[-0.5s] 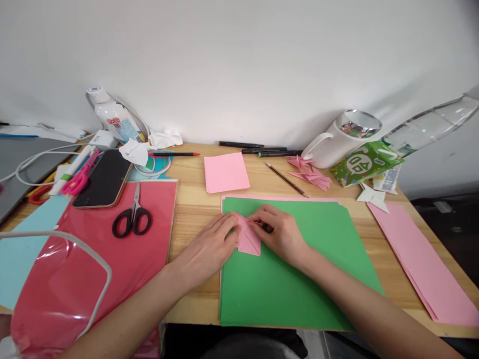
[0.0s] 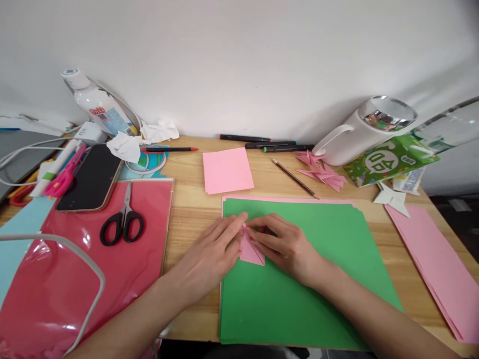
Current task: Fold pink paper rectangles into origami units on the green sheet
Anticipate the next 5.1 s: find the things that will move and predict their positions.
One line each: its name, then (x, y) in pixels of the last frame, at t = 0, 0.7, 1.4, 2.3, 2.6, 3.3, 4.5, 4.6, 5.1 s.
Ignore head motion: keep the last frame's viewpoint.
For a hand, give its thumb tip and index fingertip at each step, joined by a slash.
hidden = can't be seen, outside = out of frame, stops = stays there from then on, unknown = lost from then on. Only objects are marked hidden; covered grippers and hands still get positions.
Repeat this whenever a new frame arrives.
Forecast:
left hand: (240, 249)/(245, 235) (240, 251)/(249, 234) (239, 253)/(245, 238) (239, 251)/(244, 239) (240, 251)/(244, 238) (235, 248)/(243, 239) (234, 246)/(242, 238) (233, 245)/(242, 238) (238, 246)/(238, 243)
right hand: (255, 240)/(244, 237) (256, 246)/(253, 251) (254, 244)/(234, 229) (254, 245)/(234, 236) (255, 246)/(234, 236) (255, 245)/(236, 238) (257, 247)/(243, 239) (261, 253)/(247, 242) (281, 270)/(258, 253)

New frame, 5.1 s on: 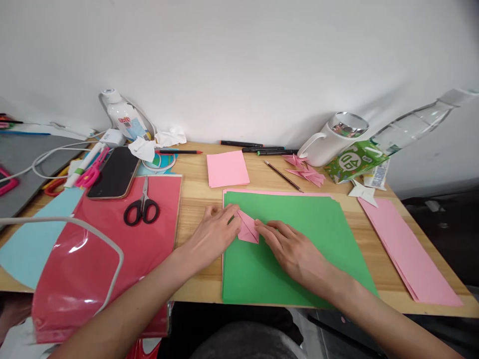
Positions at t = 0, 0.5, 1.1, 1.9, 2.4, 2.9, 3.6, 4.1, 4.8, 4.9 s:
folded pink origami paper: (247, 227) (247, 229) (241, 224) (241, 228) (238, 224) (235, 215) (236, 223) (237, 222) (238, 228) (237, 229)
left hand: (237, 228)/(237, 227) (238, 228)/(243, 219) (240, 224)/(234, 236) (245, 222)/(235, 240) (243, 220)/(234, 237) (236, 214)/(232, 230) (236, 218)/(234, 215) (237, 218)/(235, 211) (237, 221)/(237, 218) (237, 221)/(237, 219)
right hand: (271, 243)/(253, 232) (256, 229)/(254, 223) (240, 218)/(243, 219) (246, 215)/(248, 221) (245, 214)/(248, 221) (242, 221)/(248, 217) (242, 219)/(240, 216) (244, 219)/(240, 214) (244, 220)/(237, 218) (244, 221)/(237, 219)

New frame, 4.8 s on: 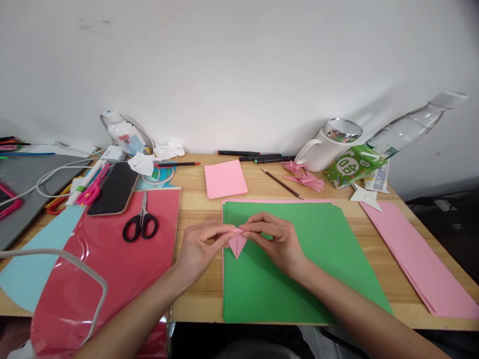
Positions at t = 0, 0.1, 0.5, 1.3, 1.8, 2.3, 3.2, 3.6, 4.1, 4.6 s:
folded pink origami paper: (237, 241) (236, 242) (235, 245) (233, 247) (235, 247) (235, 253) (237, 261) (237, 255) (236, 232) (237, 222)
left hand: (235, 234)/(236, 230) (235, 234)/(236, 232) (239, 236)/(238, 236) (238, 236)/(236, 237) (239, 236)/(239, 235) (241, 237)/(239, 238) (246, 243)/(234, 246) (242, 236)/(234, 240) (241, 236)/(236, 225) (238, 229)/(234, 209)
right hand: (243, 233)/(235, 231) (243, 234)/(236, 232) (243, 235)/(238, 231) (242, 234)/(243, 238) (242, 234)/(238, 237) (239, 239)/(241, 242) (237, 244)/(245, 251) (238, 245)/(241, 247) (246, 236)/(241, 234) (247, 234)/(243, 218)

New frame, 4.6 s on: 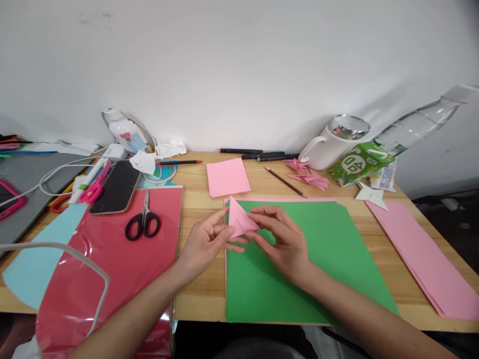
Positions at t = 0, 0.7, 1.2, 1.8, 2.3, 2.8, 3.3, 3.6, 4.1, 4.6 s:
folded pink origami paper: (240, 220) (236, 225) (236, 227) (239, 233) (243, 237) (245, 238) (249, 229) (249, 228) (247, 233) (245, 235)
left hand: (242, 228)/(237, 207) (243, 232)/(232, 243) (241, 234)/(234, 242) (244, 240)/(233, 246) (246, 240)/(240, 243) (245, 240)/(234, 248) (240, 241)/(237, 236) (239, 238)/(237, 241) (243, 239)/(235, 227) (241, 233)/(239, 235)
right hand: (250, 233)/(246, 216) (242, 234)/(246, 236) (240, 243)/(243, 242) (244, 248)/(241, 241) (245, 252)/(244, 243) (246, 249)/(242, 246) (250, 238)/(250, 237) (250, 238)/(250, 236) (246, 239)/(258, 235) (243, 249)/(247, 237)

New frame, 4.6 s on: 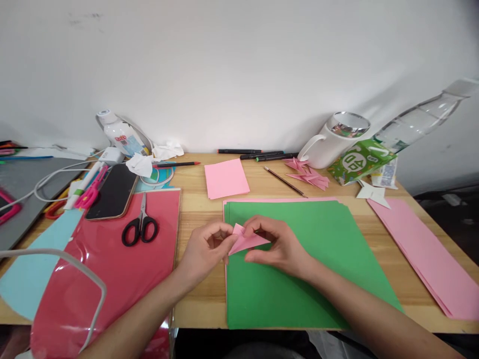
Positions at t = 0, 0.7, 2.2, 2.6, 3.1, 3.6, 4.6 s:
folded pink origami paper: (245, 238) (243, 242) (242, 247) (244, 233) (247, 228) (244, 232) (246, 245)
left hand: (241, 237)/(238, 239) (246, 237)/(243, 235) (246, 239)/(242, 241) (240, 233)/(235, 233) (247, 239)/(239, 239) (242, 238)/(246, 236) (248, 249)/(244, 247)
right hand: (242, 254)/(247, 240) (245, 238)/(244, 237) (246, 237)/(245, 238) (240, 242)/(245, 235) (245, 232)/(247, 235) (245, 235)/(248, 236) (243, 246)/(246, 248)

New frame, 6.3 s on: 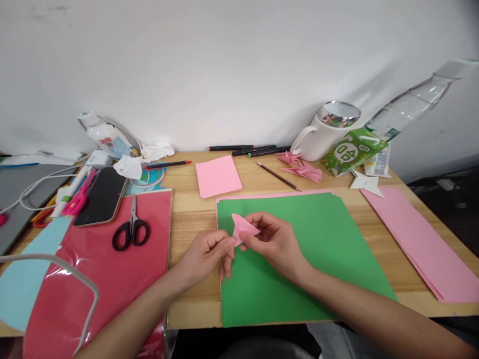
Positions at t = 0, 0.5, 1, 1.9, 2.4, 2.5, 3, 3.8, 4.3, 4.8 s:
folded pink origami paper: (242, 228) (237, 238) (234, 226) (234, 238) (239, 239) (241, 239) (233, 238) (233, 235) (226, 236) (226, 236)
left hand: (242, 240)/(232, 262) (236, 236)/(232, 260) (237, 236)/(231, 236) (237, 240)/(228, 250) (240, 242)/(238, 253) (234, 237)/(239, 250) (236, 239)/(233, 240) (238, 243)/(234, 228) (229, 239)/(230, 235) (229, 240)/(230, 239)
right hand: (237, 240)/(242, 229) (233, 248)/(240, 239) (238, 231)/(241, 228) (238, 247)/(233, 232) (237, 247)/(241, 242) (239, 245)/(243, 239) (239, 250)/(233, 228) (238, 241)/(240, 233) (242, 236)/(239, 237) (239, 236)/(242, 237)

